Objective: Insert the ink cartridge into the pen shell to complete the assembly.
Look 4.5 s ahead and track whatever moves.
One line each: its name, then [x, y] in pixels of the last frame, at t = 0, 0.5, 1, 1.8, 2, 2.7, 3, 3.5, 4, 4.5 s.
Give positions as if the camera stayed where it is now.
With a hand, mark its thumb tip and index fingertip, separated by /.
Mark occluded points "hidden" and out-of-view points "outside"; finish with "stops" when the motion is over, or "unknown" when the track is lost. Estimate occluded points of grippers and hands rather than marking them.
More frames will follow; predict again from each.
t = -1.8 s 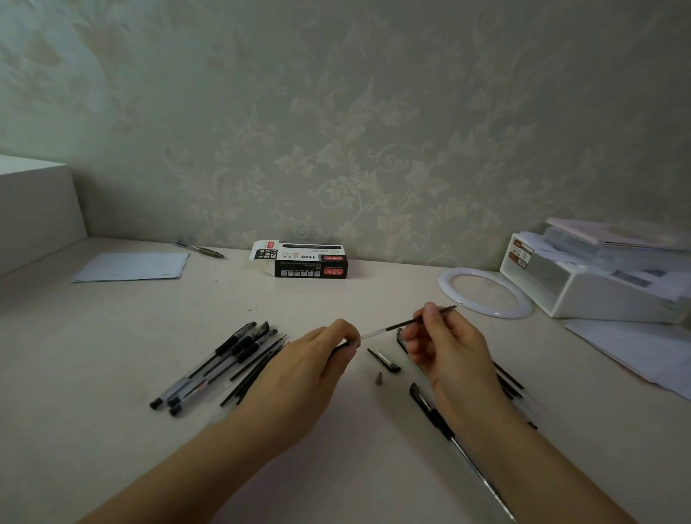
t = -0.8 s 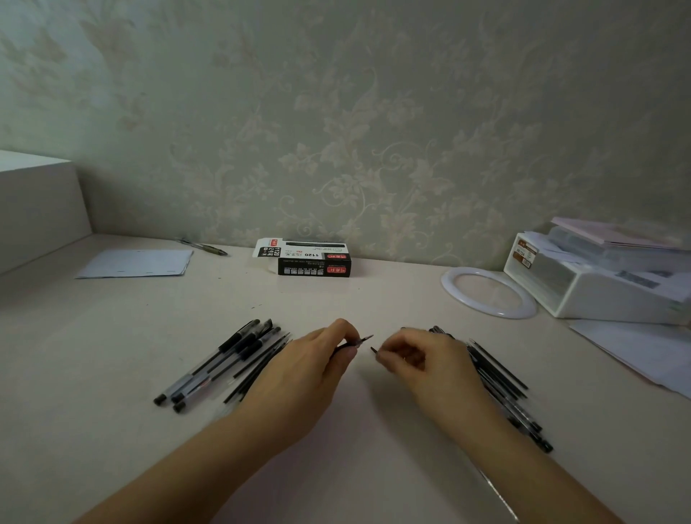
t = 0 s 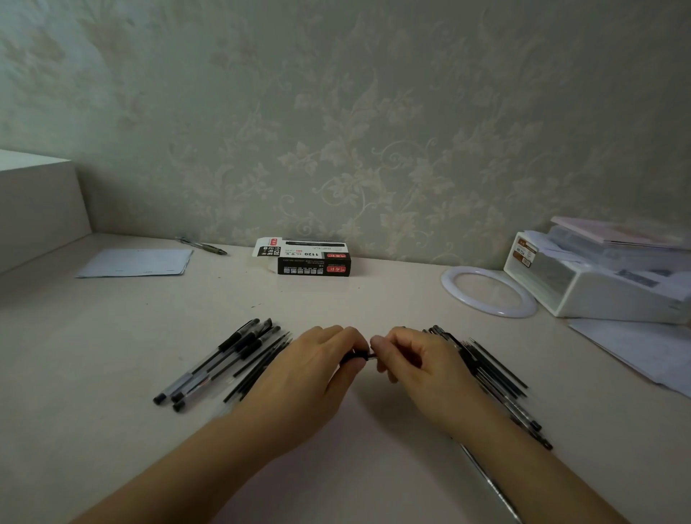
clear pen barrel with black grip: [352, 355] [351, 356] [351, 356] [331, 351] [333, 350] [336, 351] [336, 349] [229, 316] [198, 359] [198, 359]
small metal pen tip: [371, 354] [372, 355] [371, 357] [356, 350] [359, 349] hidden hidden hidden hidden hidden
pen cap with black clip: hidden hidden hidden [379, 353] [371, 356] [369, 351] [368, 349] [240, 310] hidden hidden
clear pen barrel with black grip: [475, 463] [475, 463] [475, 463] [475, 463] [475, 463] [475, 463] [475, 463] [459, 444] [424, 409] [351, 349]
pen cap with black clip: [422, 395] [422, 395] [422, 395] [422, 395] [422, 395] [422, 395] [422, 395] [414, 388] [414, 341] [372, 345]
left hand: [366, 357]/[370, 359] [365, 358]/[370, 358] [368, 356]/[370, 358] [343, 349]/[348, 348] [347, 347]/[352, 347] [355, 348]/[356, 354] [358, 346]/[358, 350] [223, 312]/[223, 315] [278, 302]/[271, 303] [366, 349]/[355, 365]
right hand: [372, 340]/[379, 373] [370, 341]/[372, 362] [372, 345]/[376, 367] [386, 350]/[383, 347] [380, 354]/[375, 351] [375, 354]/[371, 345] [373, 351]/[369, 341] [399, 396]/[430, 396] [398, 325]/[411, 353] [376, 335]/[370, 346]

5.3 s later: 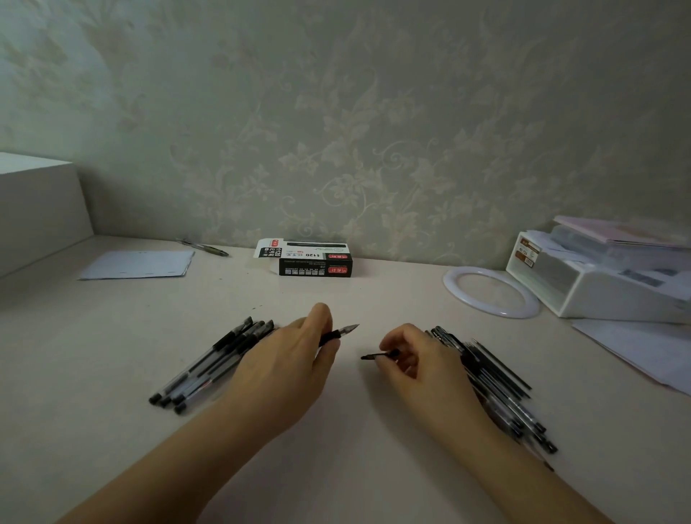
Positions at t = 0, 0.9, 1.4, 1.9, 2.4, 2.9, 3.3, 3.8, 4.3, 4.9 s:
clear pen barrel with black grip: [327, 337] [350, 351] [348, 350] [348, 351] [343, 349] [349, 344] [343, 344] [299, 344] [305, 350] [327, 316]
small metal pen tip: [350, 328] [362, 351] [361, 350] [367, 350] [370, 374] [374, 381] stops
thin ink cartridge: hidden hidden hidden hidden [364, 345] [373, 336] [482, 318] hidden hidden hidden
black ink cartridge: hidden hidden hidden hidden hidden hidden hidden hidden [310, 339] [346, 308]
left hand: [339, 335]/[324, 337] [354, 345]/[354, 360] [356, 345]/[355, 356] [357, 347]/[356, 354] [350, 342]/[348, 352] [363, 345]/[363, 345] [350, 341]/[349, 343] [316, 349]/[299, 342] [311, 344]/[295, 351] [337, 319]/[324, 320]
right hand: [381, 358]/[382, 354] [366, 356]/[363, 350] [362, 347]/[363, 337] [371, 343]/[370, 350] [373, 378]/[365, 378] [372, 339]/[365, 336] [492, 282]/[482, 285] [479, 344]/[473, 351] [417, 327]/[414, 330] [373, 336]/[373, 329]

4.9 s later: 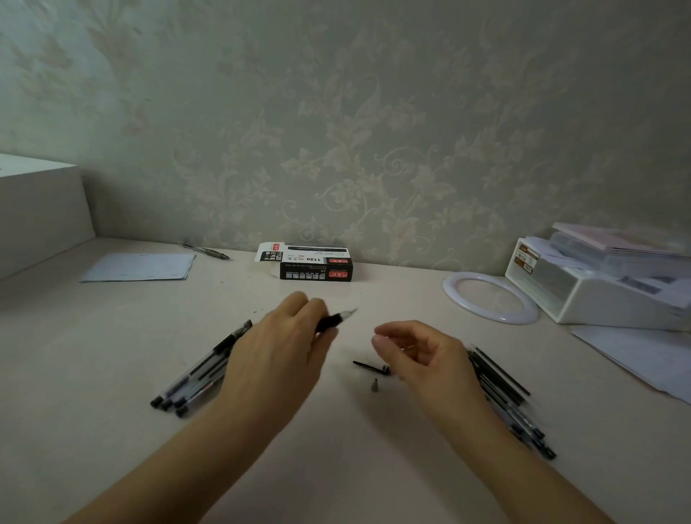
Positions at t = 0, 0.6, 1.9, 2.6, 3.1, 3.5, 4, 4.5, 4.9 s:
clear pen barrel with black grip: [329, 321] [345, 359] [344, 351] [346, 354] [351, 365] [353, 373] [349, 364] [350, 360] [333, 347]
small metal pen tip: [375, 386] [375, 386] [371, 384] [388, 341] [374, 365] [377, 372] [370, 364] [371, 359] [358, 343]
black ink cartridge: [348, 313] [421, 331] [367, 344] [371, 347] hidden hidden hidden hidden hidden
left hand: [339, 323]/[325, 325] [359, 357]/[355, 362] [360, 351]/[353, 356] [361, 354]/[356, 356] [368, 367]/[366, 364] [373, 375]/[371, 369] [368, 366]/[365, 363] [371, 363]/[366, 361] [345, 345]/[346, 344]
right hand: [374, 341]/[374, 334] [447, 315]/[430, 332] [367, 384]/[367, 381] [391, 335]/[386, 334] [375, 344]/[378, 381] [371, 348]/[379, 376] [368, 356]/[371, 369] [372, 351]/[374, 374] [368, 365]/[365, 355]

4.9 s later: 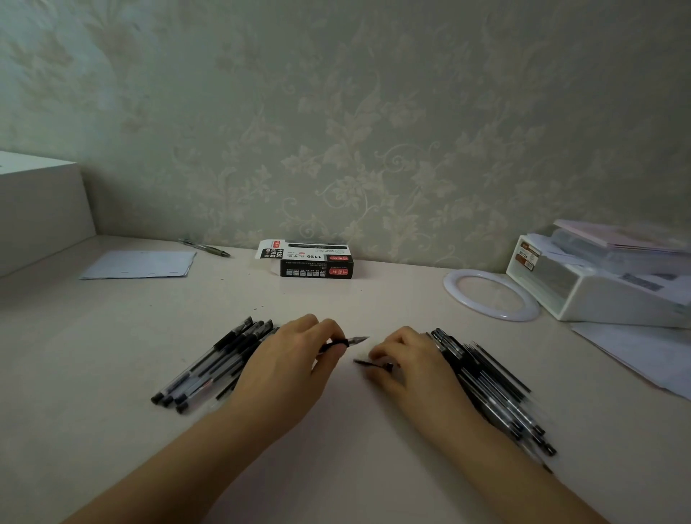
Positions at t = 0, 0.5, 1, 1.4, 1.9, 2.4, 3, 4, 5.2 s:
clear pen barrel with black grip: [334, 344] [337, 356] [339, 357] [322, 329] [232, 332] hidden hidden hidden hidden
pen cap with black clip: [374, 364] [369, 357] [374, 359] [350, 325] hidden hidden hidden hidden hidden
clear pen barrel with black grip: hidden hidden hidden hidden [428, 360] [415, 370] [350, 355] [335, 349] [348, 352]
pen cap with black clip: hidden hidden hidden hidden [410, 340] [391, 318] [372, 351] [362, 368] [366, 364]
small metal pen tip: hidden hidden hidden hidden hidden hidden hidden [352, 345] [365, 353]
left hand: [345, 341]/[346, 341] [353, 352]/[357, 349] [360, 351]/[363, 352] [332, 322]/[335, 321] [210, 325]/[217, 325] [330, 315]/[320, 317] [357, 357]/[357, 353] [347, 346]/[334, 348] [360, 349]/[354, 356]
right hand: [368, 361]/[365, 352] [364, 364]/[360, 357] [360, 371]/[359, 356] [367, 349]/[370, 320] [412, 355]/[427, 354] [397, 334]/[407, 349] [377, 340]/[372, 347] [368, 360]/[366, 351] [367, 347]/[365, 351]

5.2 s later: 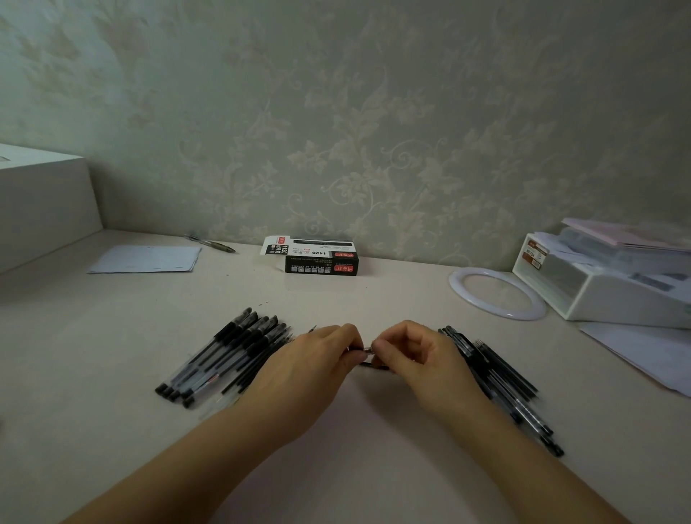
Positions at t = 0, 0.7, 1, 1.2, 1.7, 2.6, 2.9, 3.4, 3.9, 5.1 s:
clear pen barrel with black grip: [354, 349] [348, 343] [348, 345] [348, 341] [356, 345] [302, 342] [299, 343] [305, 341] [359, 339] [349, 344]
small metal pen tip: [370, 350] [393, 344] [375, 372] [382, 375] [382, 375] [382, 375] [382, 375] [382, 375] hidden hidden
thin ink cartridge: hidden [364, 340] [365, 344] [367, 336] [382, 334] hidden hidden hidden hidden hidden
black ink cartridge: hidden hidden hidden hidden hidden hidden hidden [313, 332] [384, 336] [371, 336]
left hand: [366, 346]/[360, 353] [356, 336]/[350, 345] [356, 340]/[350, 348] [358, 338]/[357, 340] [375, 348]/[370, 347] [322, 354]/[300, 342] [304, 344]/[291, 349] [303, 336]/[294, 344] [375, 342]/[364, 342] [367, 343]/[365, 348]
right hand: [373, 344]/[371, 348] [395, 347]/[388, 343] [380, 367]/[363, 365] [378, 354]/[371, 345] [381, 337]/[372, 334] [480, 342]/[483, 346] [450, 328]/[447, 334] [390, 353]/[385, 357] [372, 342]/[359, 346] [369, 364]/[375, 354]

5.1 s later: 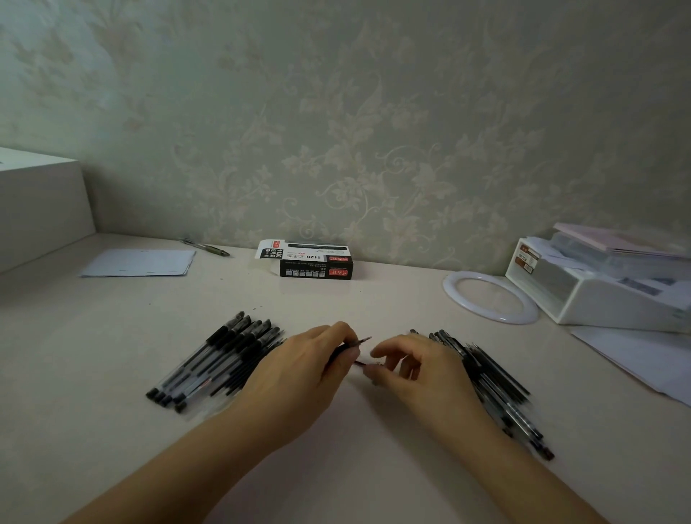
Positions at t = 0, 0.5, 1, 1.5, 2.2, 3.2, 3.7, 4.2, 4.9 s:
clear pen barrel with black grip: [342, 348] [344, 353] [350, 360] [353, 364] [351, 359] [336, 359] [344, 352] [327, 336] [227, 322]
pen cap with black clip: [361, 364] [361, 364] hidden hidden hidden [366, 360] [368, 352] [354, 331] hidden
small metal pen tip: hidden [384, 344] [366, 361] [371, 365] [369, 361] hidden hidden hidden hidden
left hand: [360, 348]/[358, 352] [361, 353]/[358, 357] [361, 358]/[362, 366] [364, 364]/[368, 362] [366, 360]/[365, 363] [352, 353]/[361, 353] [352, 342]/[361, 347] [336, 327]/[341, 324] [210, 321]/[215, 322]
right hand: [362, 368]/[368, 358] [384, 338]/[382, 337] [367, 350]/[366, 365] [371, 341]/[374, 377] [368, 348]/[372, 375] [360, 368]/[355, 359] [366, 355]/[363, 347] [361, 347]/[366, 325] [415, 337]/[418, 339]

